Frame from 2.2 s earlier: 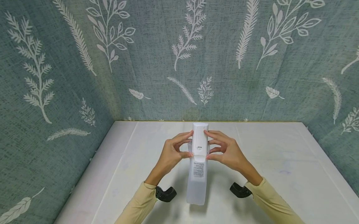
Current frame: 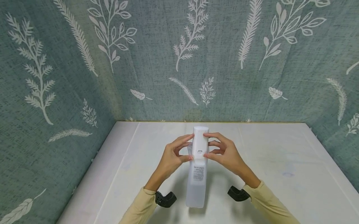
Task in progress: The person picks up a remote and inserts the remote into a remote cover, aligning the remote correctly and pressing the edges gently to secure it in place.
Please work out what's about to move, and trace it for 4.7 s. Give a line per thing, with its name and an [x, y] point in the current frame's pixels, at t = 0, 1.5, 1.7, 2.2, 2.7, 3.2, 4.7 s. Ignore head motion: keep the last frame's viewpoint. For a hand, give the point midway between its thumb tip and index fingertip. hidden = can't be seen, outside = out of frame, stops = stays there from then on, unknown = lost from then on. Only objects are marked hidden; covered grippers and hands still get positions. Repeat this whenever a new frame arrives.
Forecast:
white remote control: [200, 155] [207, 157] [204, 157] [205, 158] [205, 162] [211, 156] [206, 160]
translucent remote cover: [196, 182] [207, 183] [204, 185] [207, 187] [204, 187] [207, 183] [206, 189]
left hand: [189, 146] [197, 152] [196, 148] [196, 146] [198, 146] [199, 153] [197, 145]
right hand: [200, 145] [203, 143] [204, 147] [210, 160] [208, 160] [213, 146] [211, 157]

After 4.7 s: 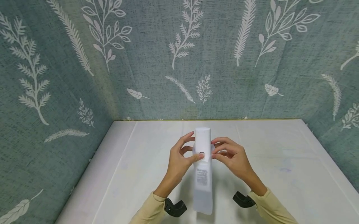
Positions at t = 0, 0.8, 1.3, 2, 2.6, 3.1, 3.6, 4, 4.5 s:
left hand: [194, 143] [195, 143] [193, 152] [197, 147] [197, 145] [197, 146] [196, 146] [194, 151] [195, 153]
right hand: [208, 154] [205, 146] [207, 136] [208, 140] [210, 151] [209, 148] [207, 147] [208, 138] [206, 142]

